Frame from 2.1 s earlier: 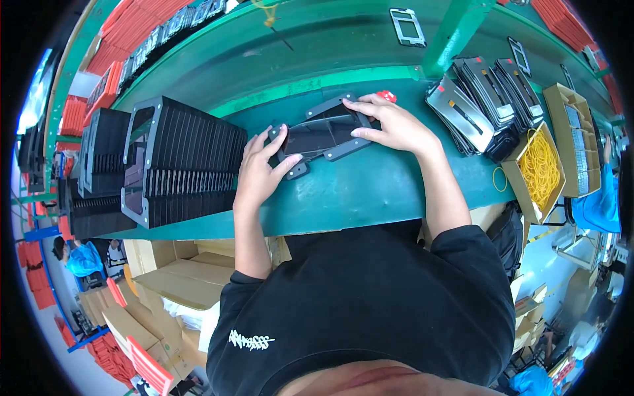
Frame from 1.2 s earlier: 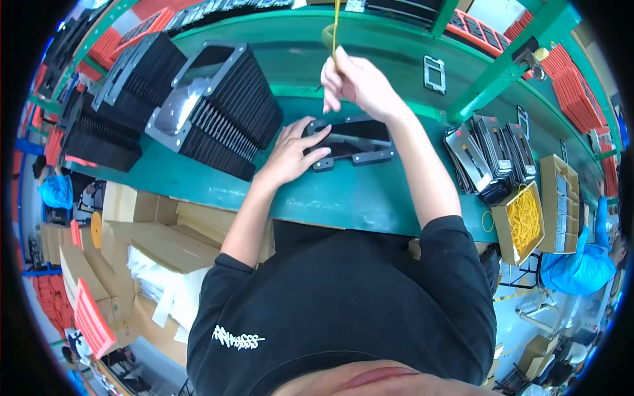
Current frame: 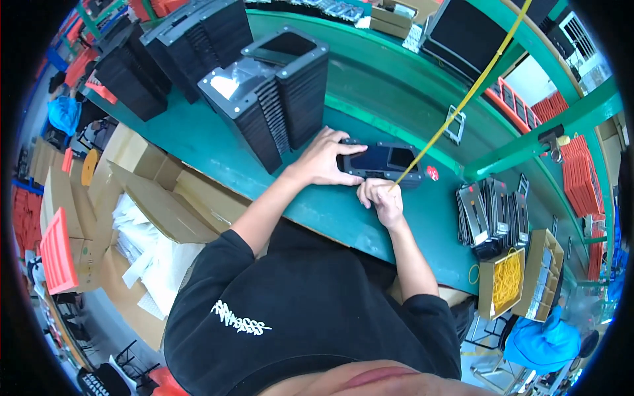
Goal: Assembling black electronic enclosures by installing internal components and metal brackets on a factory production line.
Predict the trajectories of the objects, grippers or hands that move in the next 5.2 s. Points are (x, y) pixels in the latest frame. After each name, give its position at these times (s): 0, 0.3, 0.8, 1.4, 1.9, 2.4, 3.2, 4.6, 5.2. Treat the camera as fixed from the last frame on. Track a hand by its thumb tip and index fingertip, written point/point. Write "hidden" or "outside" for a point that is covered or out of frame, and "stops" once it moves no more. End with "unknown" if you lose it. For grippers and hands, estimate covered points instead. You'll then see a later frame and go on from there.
black fixture plate with phone screen: (381, 160) (380, 160) (376, 150) (267, 62) stops
hook tool on yellow elastic cord: (392, 187) (396, 186) (376, 197) (369, 204) (471, 127) (391, 102) stops
silver phone mid-frame: (455, 125) (455, 125) (455, 125) (455, 125) (455, 125) (434, 107) (405, 125) (388, 168) (388, 168)
phone screen with metal back: (474, 213) (474, 213) (474, 213) (474, 213) (474, 213) (474, 213) (474, 213) (473, 211) (415, 197)
left hand: (353, 182)/(364, 149) (354, 183)/(364, 151) (368, 180)/(381, 143) (246, 107)/(228, 72) (352, 200)/(363, 149) (347, 198)/(352, 145) (350, 197)/(348, 135) (345, 181)/(339, 131) (353, 204)/(347, 153)
right hand: (376, 192)/(379, 206) (389, 184)/(388, 206) (357, 195)/(367, 212) (350, 199)/(361, 213) (452, 124)/(435, 130) (419, 114)/(431, 107) (416, 132)/(422, 131) (463, 232)/(471, 220) (416, 217)/(422, 207)

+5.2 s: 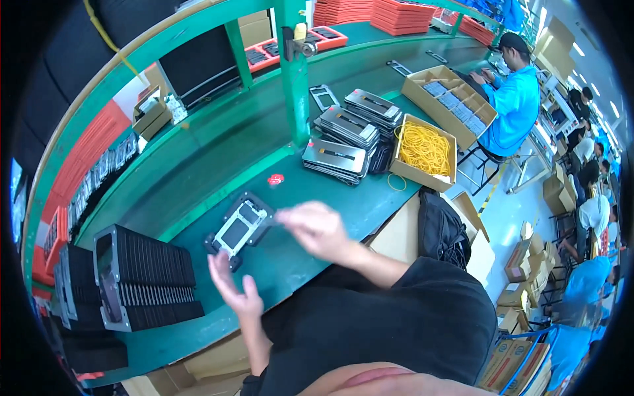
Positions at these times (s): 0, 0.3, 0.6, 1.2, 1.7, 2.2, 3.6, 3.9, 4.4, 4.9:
phone screen with metal back: (269, 224) (268, 273) (277, 279) (240, 282) (234, 267) (228, 236) (240, 213) (243, 219) (243, 223) (242, 225)
left hand: (253, 274)/(210, 255) (286, 289)/(253, 259) (292, 280)/(260, 257) (209, 300)/(239, 266) (207, 279)/(229, 251) (234, 255)/(205, 232) (244, 226)/(218, 203) (246, 234)/(223, 207) (246, 242)/(223, 214) (231, 240)/(204, 217)
right hand: (290, 230)/(282, 222) (269, 272)/(263, 264) (274, 270)/(271, 269) (273, 178)/(274, 174) (285, 283)/(271, 289) (255, 172)/(248, 172) (253, 188)/(249, 188) (256, 201)/(251, 190) (259, 209)/(252, 190) (259, 209)/(252, 190)

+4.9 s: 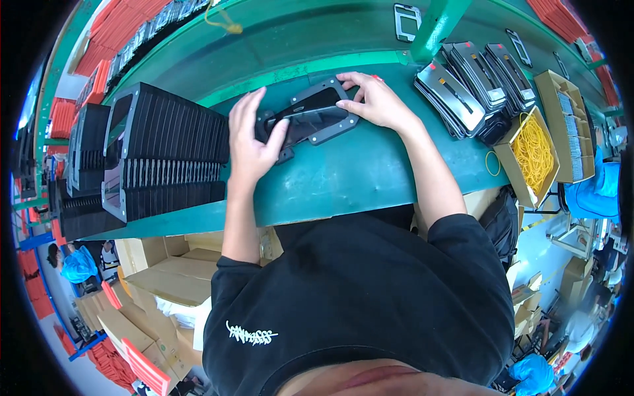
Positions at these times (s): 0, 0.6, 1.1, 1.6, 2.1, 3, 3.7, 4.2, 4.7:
black fixture plate: (309, 119) (306, 121) (283, 130) (297, 120) (306, 135) (105, 174) stops
hook tool on yellow elastic cord: (236, 30) (236, 30) (247, 82) (312, 143) (337, 167) (326, 163) (339, 133) (213, 94) (213, 94)
silver phone mid-frame: (407, 23) (407, 23) (407, 23) (407, 23) (407, 23) (407, 23) (407, 23) (357, 22) (316, 41)
phone screen with metal back: (310, 115) (306, 119) (274, 127) (295, 115) (306, 130) (102, 166) stops
left hand: (290, 128)/(268, 91) (284, 148)/(275, 118) (278, 146)/(267, 118) (279, 150)/(270, 119) (306, 174)/(284, 138) (140, 204)/(96, 196) (302, 182)/(271, 138) stops
right hand: (339, 105)/(339, 80) (343, 118)/(329, 90) (212, 105)/(209, 123) (291, 135)/(310, 158) (314, 158)/(338, 178) (305, 161)/(328, 173) (315, 128)/(338, 151) (355, 31)/(362, 19) (327, 33)/(335, 27)

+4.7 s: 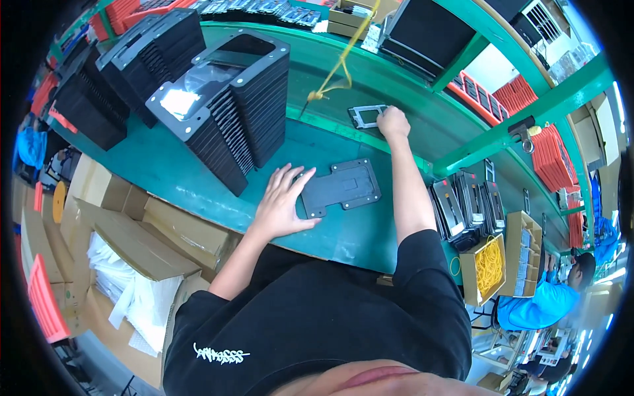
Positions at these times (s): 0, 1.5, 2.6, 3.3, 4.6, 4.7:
silver phone mid-frame: (369, 117) (339, 182) stops
phone screen with metal back: (448, 208) (448, 204) (359, 248) (335, 242) (350, 181) (350, 178)
left hand: (315, 217)/(313, 167) (314, 203)/(302, 156) (346, 267)/(366, 233) (327, 256)/(332, 218) (332, 196)/(333, 161) (332, 192)/(335, 155)
right hand: (379, 116)/(386, 114) (446, 227)/(452, 218) (371, 259)/(369, 253) (369, 265)/(369, 257) (386, 165)/(382, 162) (385, 163)/(384, 159)

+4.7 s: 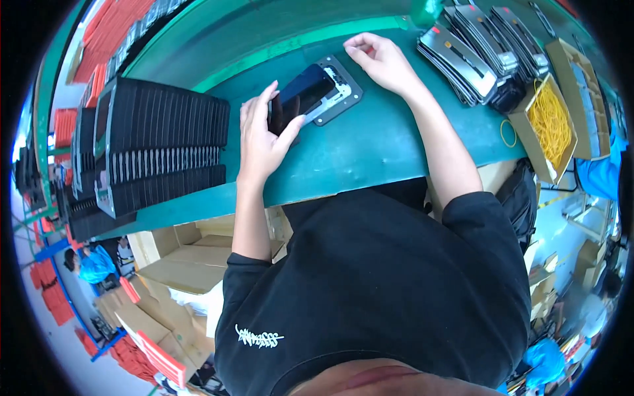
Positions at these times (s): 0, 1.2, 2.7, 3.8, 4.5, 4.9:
black fixture plate: (319, 99) (319, 96) (314, 108) (112, 139) (168, 97) (256, 31)
phone screen with metal back: (301, 98) (318, 93) (307, 103) (103, 141) (156, 104) (242, 33)
stack of black fixtures with screens: (163, 147) (163, 147) (163, 147) (163, 147) (189, 138) (258, 84)
left hand: (301, 121)/(275, 84) (316, 118)/(289, 80) (290, 141)/(274, 112) (117, 183)/(83, 184) (223, 178)/(205, 172) (287, 188)/(280, 150)
right hand: (347, 49)/(347, 46) (341, 85)/(344, 60) (345, 100)/(327, 67) (355, 85)/(346, 67) (310, 154)/(284, 106) (324, 147)/(319, 83)

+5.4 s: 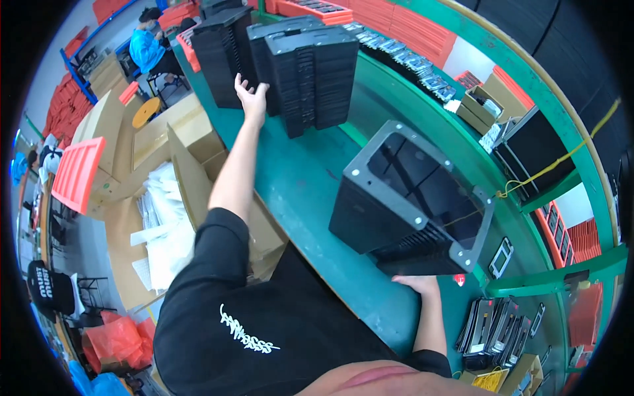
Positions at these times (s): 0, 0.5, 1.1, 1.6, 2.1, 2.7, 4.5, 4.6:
black fixture plate: (421, 193) (408, 204) (404, 176) (395, 157) (412, 228) (431, 265) (255, 37) (254, 37)
phone screen with metal back: (424, 190) (413, 202) (406, 173) (398, 154) (415, 225) (435, 264) (255, 35) (254, 35)
stack of black fixtures with screens: (401, 218) (391, 228) (385, 203) (373, 187) (392, 248) (410, 281) (256, 78) (254, 78)
stack of empty black fixture plates: (263, 64) (261, 62) (243, 89) (252, 146) (338, 142) (398, 137) stops
left hand: (263, 84)/(240, 77) (269, 97)/(259, 78) (264, 125)/(227, 112) (257, 193)/(219, 171) (316, 202)/(292, 151) (349, 183)/(340, 140) (222, 75)/(233, 80) (221, 75)/(232, 79)
right hand: (390, 282)/(399, 264) (385, 287)/(393, 261) (388, 274)/(409, 237) (380, 265)/(428, 219) (372, 311)/(387, 286) (392, 320)/(387, 305) (270, 194)/(269, 180) (270, 193)/(270, 180)

